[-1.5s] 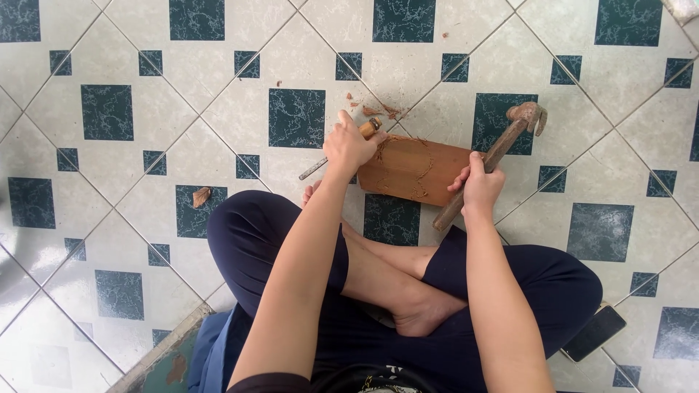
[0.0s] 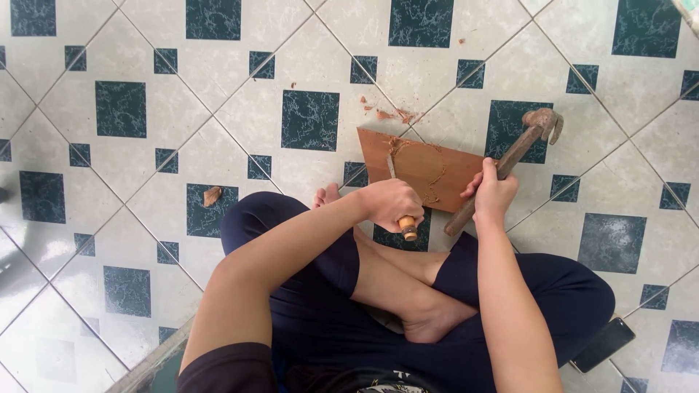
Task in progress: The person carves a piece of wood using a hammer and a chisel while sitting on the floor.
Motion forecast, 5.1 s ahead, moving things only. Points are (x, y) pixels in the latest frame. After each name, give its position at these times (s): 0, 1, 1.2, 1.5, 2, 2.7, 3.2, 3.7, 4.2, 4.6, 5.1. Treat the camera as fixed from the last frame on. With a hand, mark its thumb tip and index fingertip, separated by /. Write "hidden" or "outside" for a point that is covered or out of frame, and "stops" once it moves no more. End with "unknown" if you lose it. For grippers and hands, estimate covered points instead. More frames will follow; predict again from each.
chisel with orange wooden handle: (399, 196) (411, 160) (365, 122) (360, 113) (360, 114) (404, 121) (432, 152) (379, 114) (375, 109) (379, 110) (383, 116)
left hand: (407, 226)/(404, 223) (440, 155)/(417, 175) (384, 97)/(377, 127) (369, 83)/(363, 113) (368, 85)/(361, 113) (431, 106)/(416, 129) (466, 152)/(446, 162) (400, 96)/(382, 118) (397, 86)/(379, 111) (401, 87)/(384, 113) (407, 99)/(389, 125)

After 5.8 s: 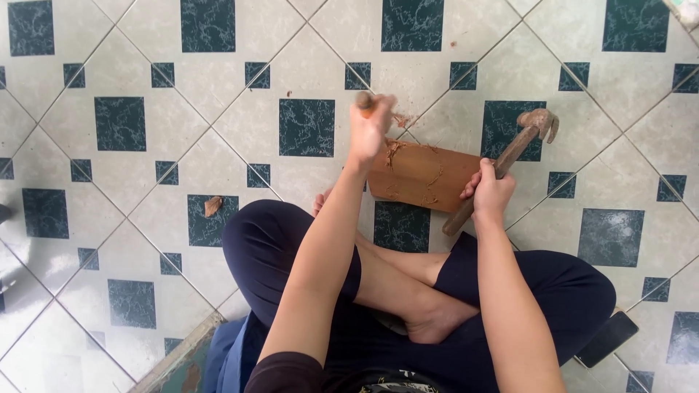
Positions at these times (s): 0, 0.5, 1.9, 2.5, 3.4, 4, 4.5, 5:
chisel with orange wooden handle: (372, 117) (358, 112) (346, 132) (369, 139) (370, 145) (365, 114) (378, 114) (421, 142)
claw hammer with wooden handle: (503, 165) (504, 165) (473, 166) (476, 160) (469, 163) (470, 163) (470, 163) (459, 165)
left hand: (391, 95)/(382, 120) (377, 85)/(360, 113) (373, 126)/(365, 122) (387, 139)/(390, 138) (386, 139)/(392, 139) (387, 91)/(372, 122) (385, 94)/(386, 92) (440, 153)/(443, 132)
right hand: (488, 156)/(479, 180) (489, 155)/(483, 173) (460, 164)/(470, 175) (463, 157)/(475, 168) (443, 163)/(475, 162) (455, 162)/(474, 163) (457, 162)/(471, 167) (429, 173)/(466, 159)

